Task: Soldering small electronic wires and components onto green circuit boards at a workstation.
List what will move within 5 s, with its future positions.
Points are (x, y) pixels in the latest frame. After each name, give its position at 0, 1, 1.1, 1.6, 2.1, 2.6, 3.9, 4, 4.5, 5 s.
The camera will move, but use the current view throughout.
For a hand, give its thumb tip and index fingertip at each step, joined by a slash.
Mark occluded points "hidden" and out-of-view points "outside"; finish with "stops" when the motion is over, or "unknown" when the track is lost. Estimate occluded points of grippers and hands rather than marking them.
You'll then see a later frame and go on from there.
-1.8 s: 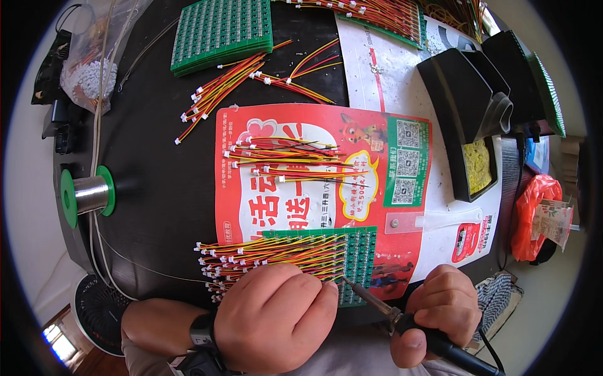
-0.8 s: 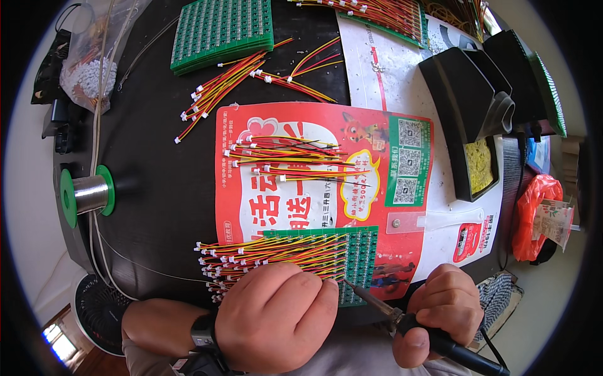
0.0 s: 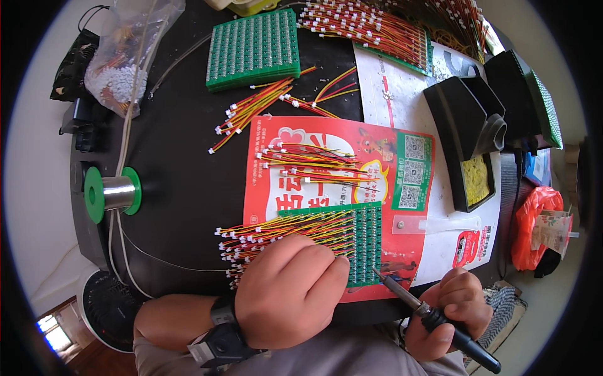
black-handled soldering iron: (431, 318) (433, 320) (430, 319) (442, 310) (441, 311) (441, 311) (421, 314) (420, 315) (411, 311) (417, 313)
green circuit board with soldered wires: (330, 240) (329, 253) stops
red-yellow-black wire with white connector: hidden (318, 258) (334, 260) (359, 274) (342, 281) (336, 276) (337, 271) stops
left hand: (323, 271)/(340, 261) (273, 228)/(278, 234) (294, 248)/(300, 237) (331, 274)/(331, 267) (324, 271)/(323, 265) (311, 268)/(324, 267) (334, 285)/(347, 277) (334, 284)/(347, 275) (328, 287)/(347, 272) (328, 286)/(347, 271)
right hand: (436, 335)/(449, 311) (435, 335)/(450, 311) (433, 336)/(447, 312) (452, 321)/(462, 297) (452, 319)/(460, 299) (451, 320)/(459, 299) (423, 328)/(441, 304) (422, 326)/(440, 304) (407, 320)/(429, 301) (412, 324)/(433, 305)

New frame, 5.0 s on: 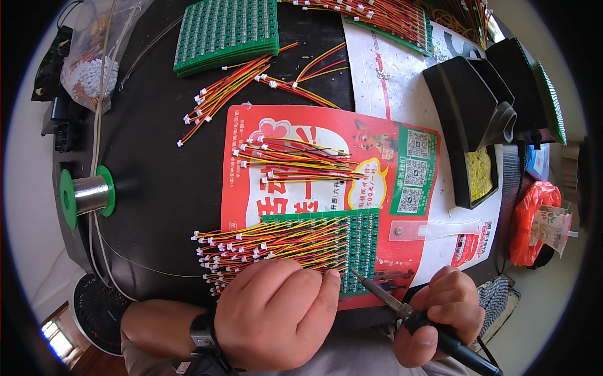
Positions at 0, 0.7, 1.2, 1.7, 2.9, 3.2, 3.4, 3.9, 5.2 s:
left hand: (318, 289)/(338, 275) (323, 289)/(339, 283) (321, 290)/(339, 283) (320, 290)/(338, 281) (312, 292)/(330, 281) (316, 292)/(334, 280) (315, 292)/(332, 280) (242, 176)/(237, 159) (231, 188)/(246, 178)
right hand: (410, 334)/(432, 313) (407, 330)/(432, 311) (402, 330)/(426, 310) (410, 330)/(431, 311) (407, 327)/(424, 310) (418, 340)/(438, 314) (423, 340)/(442, 313) (429, 332)/(445, 307) (432, 329)/(443, 305)

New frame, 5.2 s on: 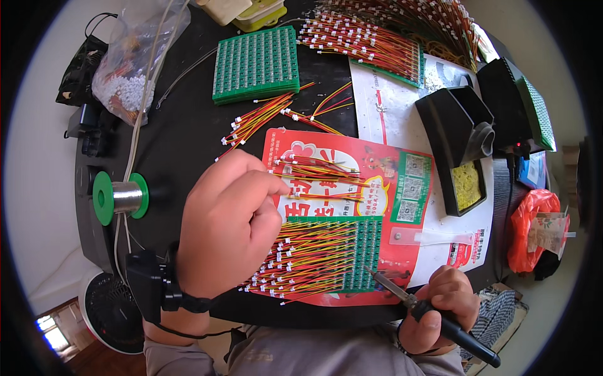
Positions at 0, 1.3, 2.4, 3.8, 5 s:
black-handled soldering iron: (422, 310) (418, 313) (406, 312) stops
red-yellow-black wire with white connector: (320, 186) (352, 307) (334, 274) (334, 275) (335, 279)
left hand: (259, 198)/(272, 190) (330, 297)/(349, 291) (330, 289)/(346, 277) (327, 292)/(342, 277) (332, 290)/(346, 283)
right hand: (426, 317)/(437, 299) (420, 323)/(435, 303) (403, 318)/(418, 307) (397, 322)/(418, 307) (403, 320)/(419, 306)

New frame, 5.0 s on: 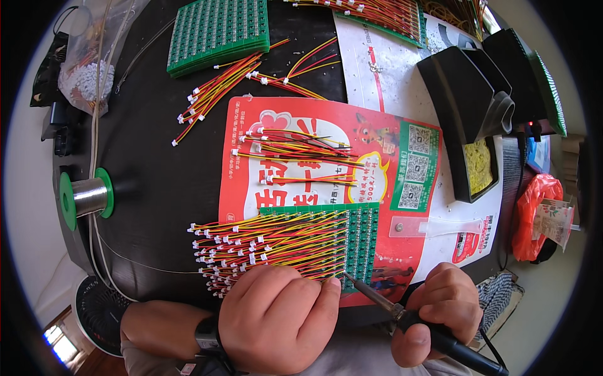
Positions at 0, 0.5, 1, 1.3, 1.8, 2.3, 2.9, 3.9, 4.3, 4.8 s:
black-handled soldering iron: (408, 320) (413, 323) (407, 322) (407, 322) (410, 324) (408, 321) (412, 323) (427, 320) (440, 306) (419, 321)
red-yellow-black wire with white connector: (314, 181) (314, 181) (314, 181) (314, 181) (314, 181) (314, 181) (314, 181) (308, 180) (276, 179) (334, 317)
left hand: (320, 291)/(336, 285) (321, 289)/(335, 283) (319, 291)/(336, 283) (312, 291)/(328, 282) (312, 292)/(328, 281) (313, 291)/(326, 281) (316, 292)/(332, 279) (264, 191)/(265, 182) (241, 200)/(239, 195) (308, 292)/(315, 290)
right hand: (405, 329)/(423, 312) (405, 336)/(425, 316) (401, 335)/(422, 316) (402, 333)/(422, 314) (402, 334)/(424, 315) (404, 331)/(422, 314) (408, 336)/(429, 314) (430, 340)/(446, 302) (382, 349)/(455, 298) (418, 332)/(436, 310)

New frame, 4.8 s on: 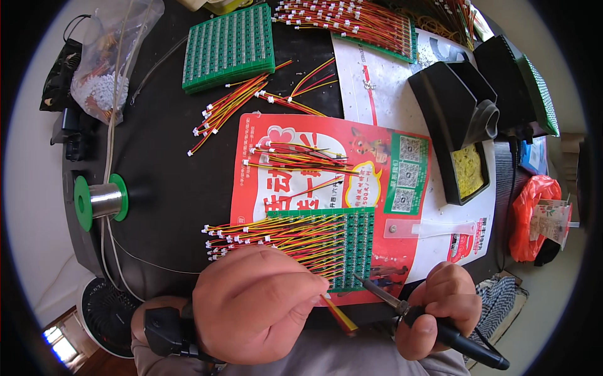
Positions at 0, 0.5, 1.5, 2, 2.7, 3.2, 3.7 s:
black-handled soldering iron: (415, 316) (411, 318) (404, 320) (401, 320) (411, 317) (401, 317) (406, 320)
green circuit board with soldered wires: (318, 251) (318, 251) (318, 251) (318, 251) (313, 239) stops
red-yellow-black wire with white connector: (334, 311) (353, 318) (323, 281) (322, 281) (324, 277) stops
left hand: (311, 287)/(317, 284) (313, 307)/(330, 305) (316, 297)/(326, 286) (314, 296)/(326, 285) (316, 289)/(328, 280) stops
right hand: (413, 325)/(431, 306) (411, 320)/(427, 309) (401, 328)/(420, 315) (396, 328)/(415, 317) (411, 330)/(433, 310) (398, 323)/(413, 314) (400, 328)/(419, 314)

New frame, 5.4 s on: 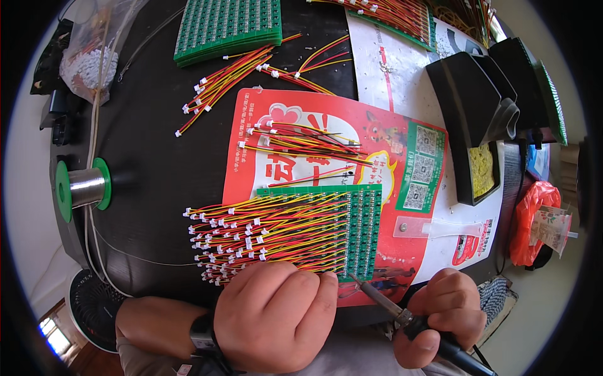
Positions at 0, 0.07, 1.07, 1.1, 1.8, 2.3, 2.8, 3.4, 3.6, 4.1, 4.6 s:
black-handled soldering iron: (415, 326) (416, 325) (424, 322) (425, 322) (445, 308) (437, 317) (424, 319) (419, 321) (415, 325) (415, 324) (410, 325)
red-yellow-black wire with white connector: hidden hidden (300, 151) (290, 141) (348, 311) (314, 285) (323, 314) (344, 309) (330, 289) (330, 280) (323, 279)
left hand: (311, 289)/(331, 275) (311, 290)/(331, 276) (238, 153)/(237, 145) (235, 151)/(234, 146) (291, 276)/(312, 272) (282, 285)/(294, 278) (302, 302)/(313, 300) (322, 314)/(338, 307) (327, 307)/(343, 297) (316, 300)/(337, 285) (310, 292)/(329, 285)
right hand: (406, 338)/(426, 319) (412, 337)/(432, 319) (429, 337)/(444, 308) (429, 337)/(444, 307) (395, 353)/(456, 305) (442, 342)/(453, 292) (426, 336)/(442, 302) (420, 335)/(435, 307) (413, 337)/(430, 314) (416, 335)/(430, 314) (404, 332)/(421, 314)

